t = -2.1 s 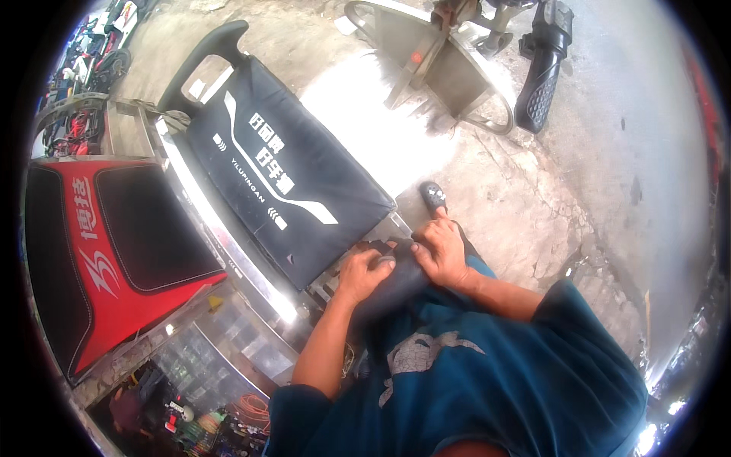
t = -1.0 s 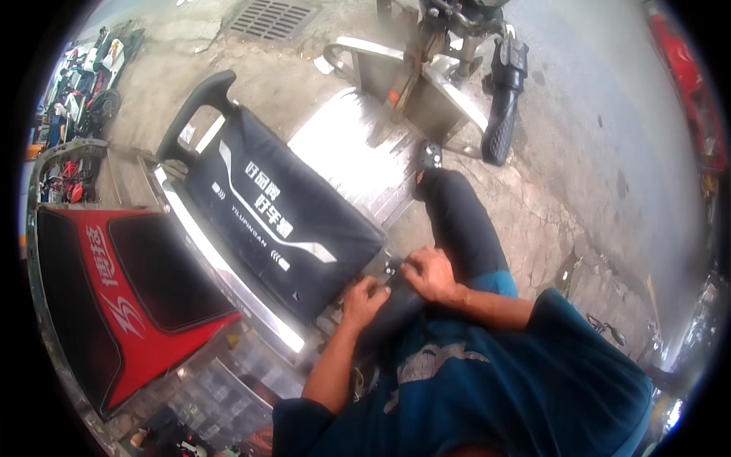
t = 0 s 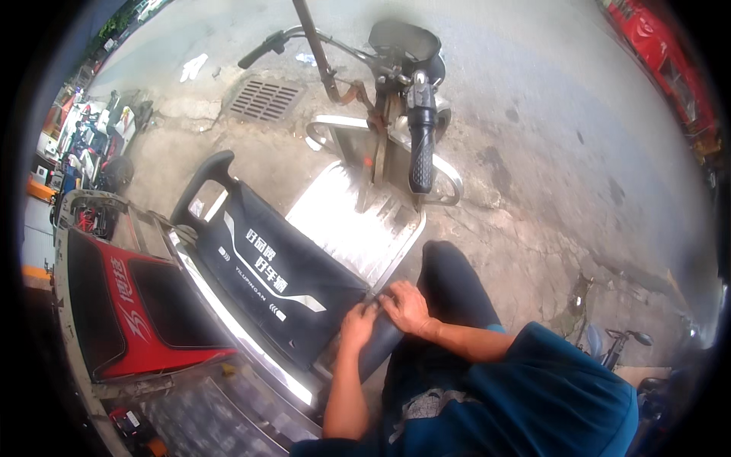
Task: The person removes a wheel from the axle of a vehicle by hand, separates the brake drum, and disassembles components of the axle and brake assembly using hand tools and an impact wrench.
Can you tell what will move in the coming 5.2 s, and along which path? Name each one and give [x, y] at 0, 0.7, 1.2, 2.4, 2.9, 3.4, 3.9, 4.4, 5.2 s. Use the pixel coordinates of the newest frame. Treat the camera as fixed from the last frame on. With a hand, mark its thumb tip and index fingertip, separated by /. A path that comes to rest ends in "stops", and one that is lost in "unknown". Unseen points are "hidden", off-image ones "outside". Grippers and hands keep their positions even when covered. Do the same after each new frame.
left hand: [374, 306]/[370, 307] [401, 382]/[396, 385] [421, 425]/[425, 424] [463, 432]/[453, 417] [456, 417]/[443, 417] [454, 418]/[443, 419] [465, 417]/[454, 416] [469, 428]/[462, 420] [444, 442]/[442, 449]
right hand: [384, 297]/[391, 293] [376, 346]/[359, 327] [385, 360]/[372, 356] [407, 429]/[414, 414] [407, 433]/[420, 428] [403, 436]/[419, 432] [416, 440]/[432, 438] [423, 422]/[419, 409] [347, 382]/[337, 372]

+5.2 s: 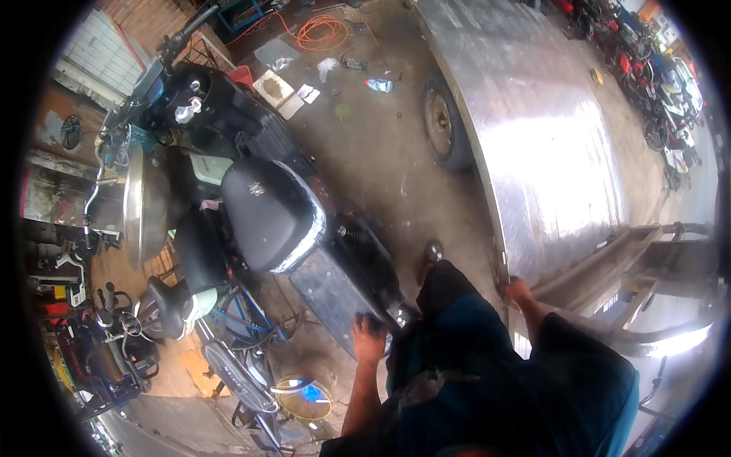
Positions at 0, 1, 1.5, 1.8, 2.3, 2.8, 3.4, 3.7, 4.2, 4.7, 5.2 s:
black scooter with padded seat: [271, 215] [357, 182] stops
left hand: [383, 329]/[368, 316] [394, 319]/[365, 324] [349, 255]/[353, 258] [348, 160]/[346, 161] [355, 82]/[353, 88] [320, 52]/[319, 58] [416, 71]/[416, 73] [438, 71]/[443, 77] stops
right hand: [501, 285]/[507, 278] [477, 203]/[476, 204] [431, 132]/[432, 135] [412, 157]/[416, 161] [385, 127]/[390, 129] [343, 86]/[343, 89] [423, 169]/[421, 176] [473, 189]/[478, 193] [478, 189]/[483, 188] [475, 190]/[481, 192] [472, 192]/[478, 192]

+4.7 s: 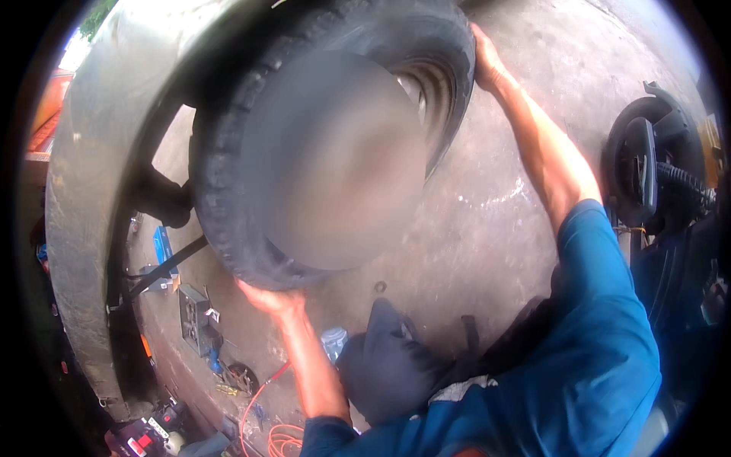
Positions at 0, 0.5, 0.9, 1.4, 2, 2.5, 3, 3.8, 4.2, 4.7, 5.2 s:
wheel with black tire and brake drum: [348, 143] [340, 157] [339, 156] [337, 158] [351, 158] [336, 166] [363, 163] [501, 219] [518, 202] [531, 165] [549, 179]
left hand: [233, 271]/[239, 243] [229, 278]/[233, 250] [231, 267]/[243, 244] [231, 261]/[235, 243] [245, 269]/[250, 249] [244, 273]/[251, 255] [262, 268]/[275, 251] [428, 316]/[415, 239] [437, 295]/[442, 257] [428, 274]/[425, 257] [430, 227]/[439, 241]
right hand: [468, 21]/[451, 26] [475, 27]/[457, 27] [477, 31]/[461, 31] [472, 33]/[455, 33] [478, 25]/[462, 24] [477, 36]/[461, 34] [512, 53]/[495, 52] [627, 98]/[611, 68] [619, 146]/[612, 94] [655, 175]/[639, 146] [660, 166]/[638, 159]

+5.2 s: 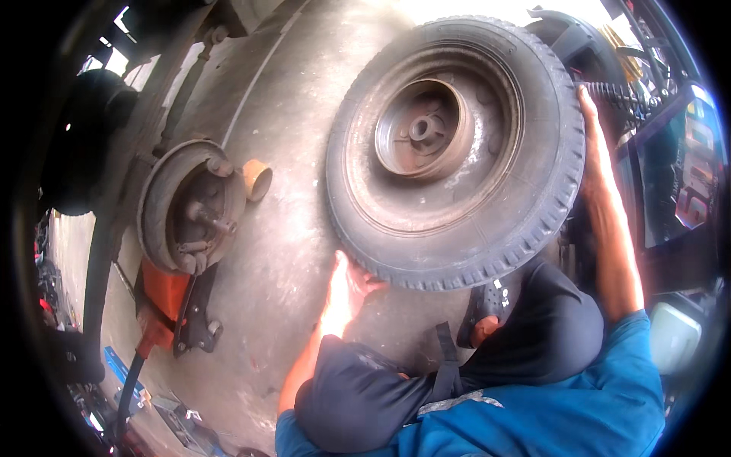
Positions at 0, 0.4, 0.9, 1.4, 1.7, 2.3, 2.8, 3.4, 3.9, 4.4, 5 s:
wheel with black tire and brake drum: [451, 151] [446, 178] [431, 143] [415, 117] [411, 135] [401, 180] [385, 123] [390, 119] stops
left hand: [340, 249]/[357, 254] [329, 244]/[339, 235] [348, 251]/[361, 248] [316, 203]/[331, 206] [288, 209]/[313, 200] [329, 246]/[332, 246] [384, 239]/[368, 222] [374, 382]/[377, 380] [364, 367]/[367, 364] [342, 341]/[344, 338] [337, 339]/[339, 338]
right hand: [586, 90]/[553, 89] [594, 175]/[558, 160] [565, 75]/[540, 72] [527, 13]/[502, 19] [550, 70]/[519, 68] [528, 193]/[502, 189] [468, 90]/[467, 76] [218, 194]/[243, 200] [225, 205]/[240, 217] [317, 232]/[311, 214] [331, 207]/[335, 194]

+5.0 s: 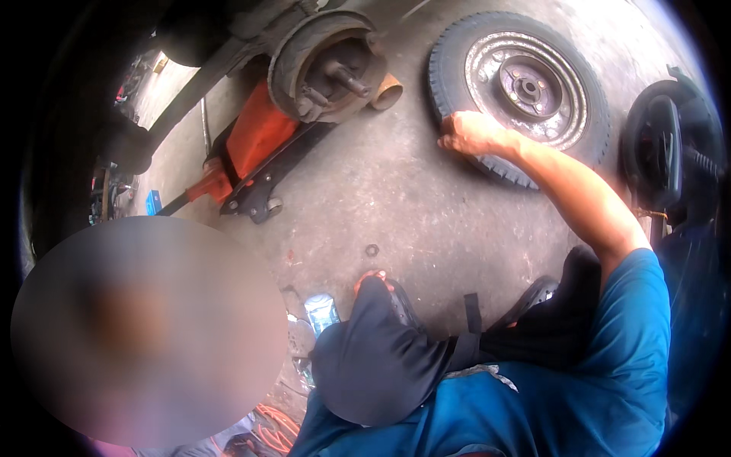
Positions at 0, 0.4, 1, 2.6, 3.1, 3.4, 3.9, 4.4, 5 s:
left hand: [383, 271]/[385, 273] [383, 275]/[386, 276] [401, 264]/[402, 263] [168, 398]/[147, 406] unknown
right hand: [446, 143]/[453, 135] [441, 148]/[450, 143] [459, 155]/[459, 150] [377, 247]/[368, 234] [424, 269]/[420, 262] [411, 265]/[404, 254] [384, 169]/[402, 159] [72, 321]/[70, 203] [92, 270]/[92, 150]

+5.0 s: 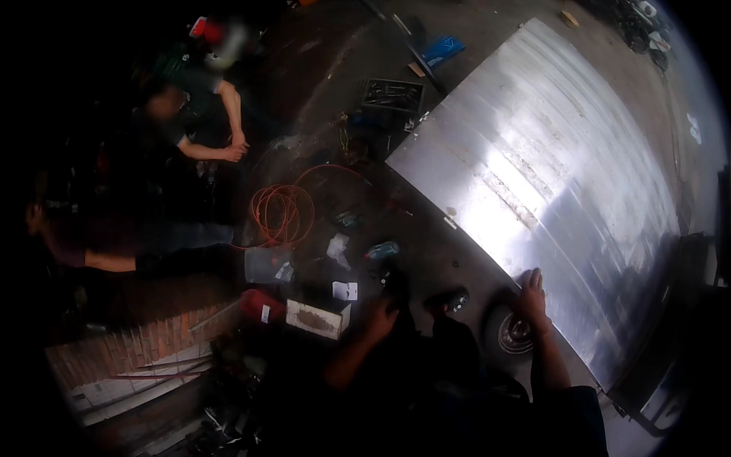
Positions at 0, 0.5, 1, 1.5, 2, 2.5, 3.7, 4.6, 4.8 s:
left hand: [399, 312]/[391, 299] [367, 319]/[360, 314] [353, 315]/[348, 316] [355, 319]/[349, 316] [365, 322]/[363, 316] outside outside [315, 332]/[316, 329] [299, 354]/[299, 358]
right hand: [506, 296]/[531, 270] [522, 286]/[546, 265] [516, 285]/[541, 260] [499, 292]/[521, 274] [511, 311]/[523, 298] [514, 309]/[521, 299] [466, 308]/[480, 299] [488, 279]/[501, 264] [490, 275]/[505, 262]

